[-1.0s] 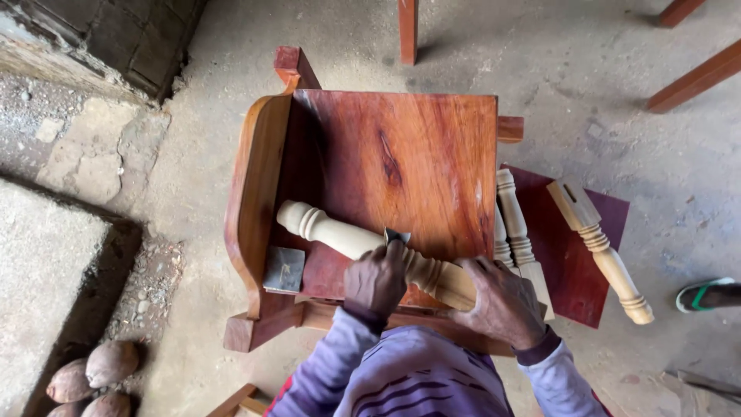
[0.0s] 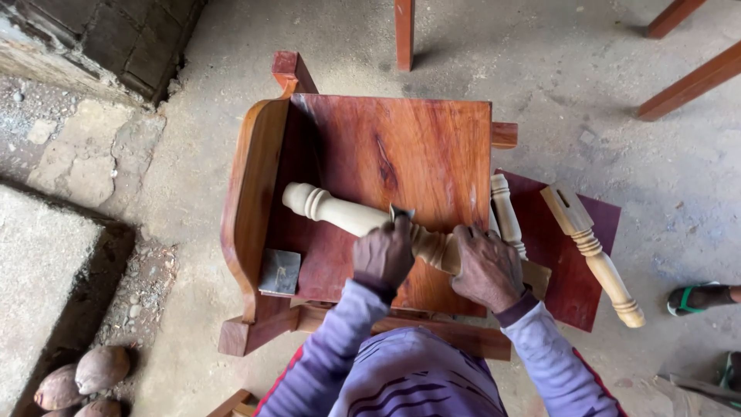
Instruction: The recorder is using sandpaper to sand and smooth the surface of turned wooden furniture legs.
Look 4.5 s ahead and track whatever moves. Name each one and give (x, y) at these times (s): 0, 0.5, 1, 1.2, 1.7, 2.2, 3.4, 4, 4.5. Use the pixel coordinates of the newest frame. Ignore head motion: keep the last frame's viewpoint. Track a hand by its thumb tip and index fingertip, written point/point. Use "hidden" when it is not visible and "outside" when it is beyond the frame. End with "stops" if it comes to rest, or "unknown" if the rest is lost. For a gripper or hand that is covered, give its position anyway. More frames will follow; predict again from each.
small folded piece of sandpaper: (402, 214) (378, 281) (395, 209) (388, 235) (395, 214) (393, 220) (423, 210) (426, 204) (423, 233)
left hand: (403, 238)/(401, 226) (375, 287)/(385, 276) (397, 234)/(397, 221) (387, 254)/(393, 238) (393, 246)/(394, 233) (390, 243)/(395, 229) (428, 228)/(421, 214) (425, 232)/(423, 227) (422, 252)/(425, 238)
right hand: (461, 273)/(464, 242) (460, 269)/(464, 236) (450, 286)/(462, 254) (449, 281)/(461, 252) (459, 275)/(458, 275) (446, 269)/(456, 222) (452, 261)/(458, 224) (453, 260)/(456, 225) (451, 262)/(451, 225)

